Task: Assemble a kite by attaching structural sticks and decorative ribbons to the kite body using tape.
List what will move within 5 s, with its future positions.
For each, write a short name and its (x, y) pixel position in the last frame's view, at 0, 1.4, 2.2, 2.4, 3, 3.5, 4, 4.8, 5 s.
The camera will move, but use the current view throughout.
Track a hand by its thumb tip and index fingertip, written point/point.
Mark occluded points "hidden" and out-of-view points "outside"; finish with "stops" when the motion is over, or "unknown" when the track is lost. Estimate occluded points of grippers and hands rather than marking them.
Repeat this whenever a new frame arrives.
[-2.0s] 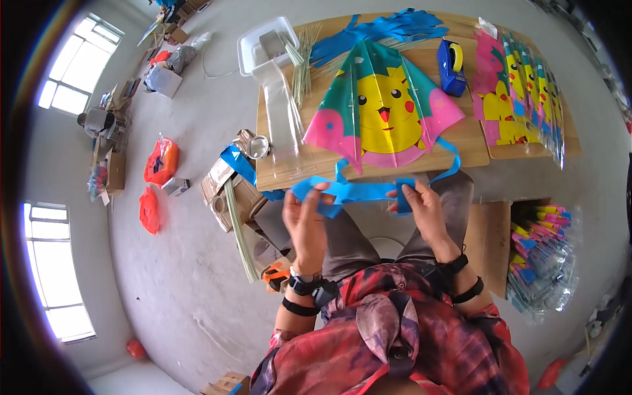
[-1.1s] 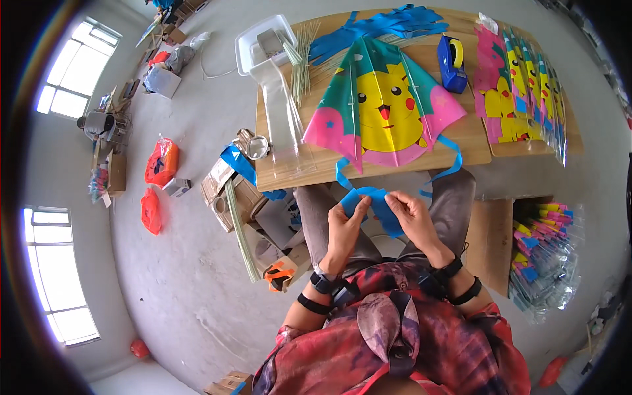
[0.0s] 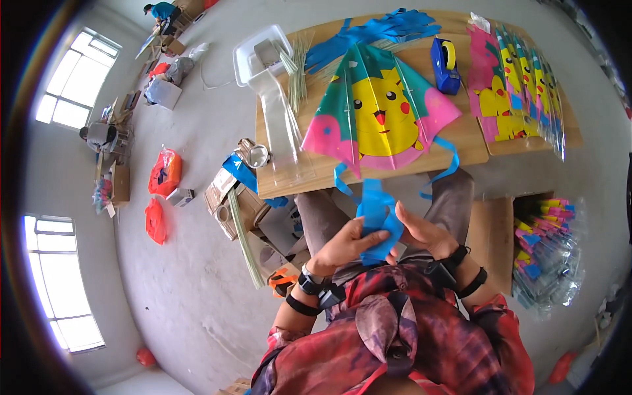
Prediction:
long blue plastic ribbon: (379, 219) (367, 234) (397, 203) (399, 202) (401, 230) (404, 207) (407, 203) stops
left hand: (385, 234)/(394, 238) (289, 341)/(286, 331) (394, 188)/(407, 191) (392, 185)/(404, 183) (387, 185)/(391, 193) (400, 177)/(400, 181) (400, 186)/(398, 188) (399, 173)/(398, 183) (400, 174)/(398, 183)
right hand: (404, 202)/(367, 226) (396, 151)/(380, 156) (391, 222)/(385, 227) (395, 218)/(388, 226) (399, 194)/(400, 204) (401, 197)/(405, 202) (404, 160)/(412, 152) (407, 152)/(412, 151) (408, 154)/(411, 153)

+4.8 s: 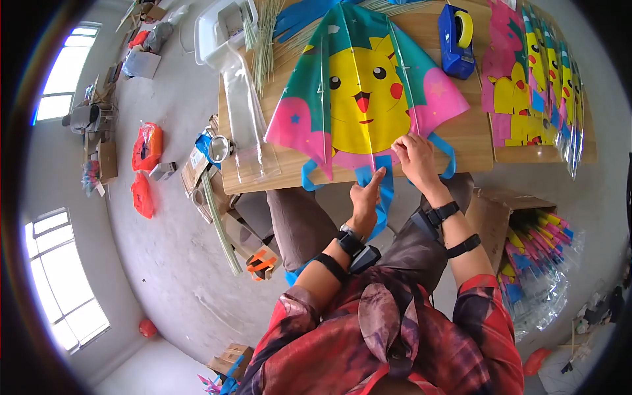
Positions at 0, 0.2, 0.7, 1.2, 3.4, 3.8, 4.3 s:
piece of clear tape: hidden hidden hidden hidden (473, 64) (468, 68) (463, 92)
right hand: (393, 146)/(398, 146) (394, 148)/(397, 147) (388, 157)/(396, 149) (387, 160)/(396, 149) (471, 68)/(469, 70) (458, 72)/(457, 74) (474, 93)/(461, 91)

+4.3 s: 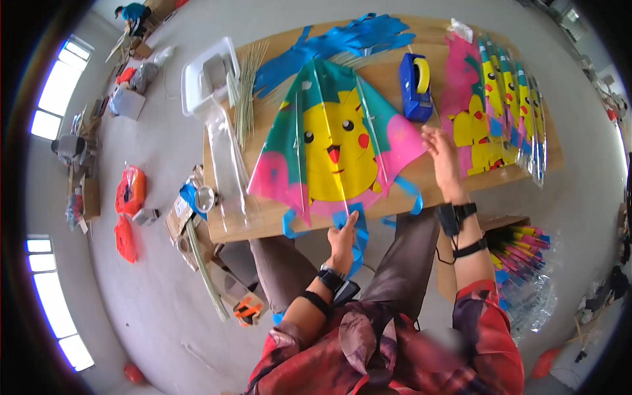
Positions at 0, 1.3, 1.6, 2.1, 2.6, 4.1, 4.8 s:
piece of clear tape: (427, 132) (360, 200) (359, 199) (360, 200) (357, 202) hidden hidden
right hand: (436, 132)/(424, 132) (367, 197)/(361, 205) (368, 196)/(362, 204) (365, 195)/(361, 193) (355, 196)/(369, 180) (345, 206)/(352, 204) (357, 195)/(364, 192)

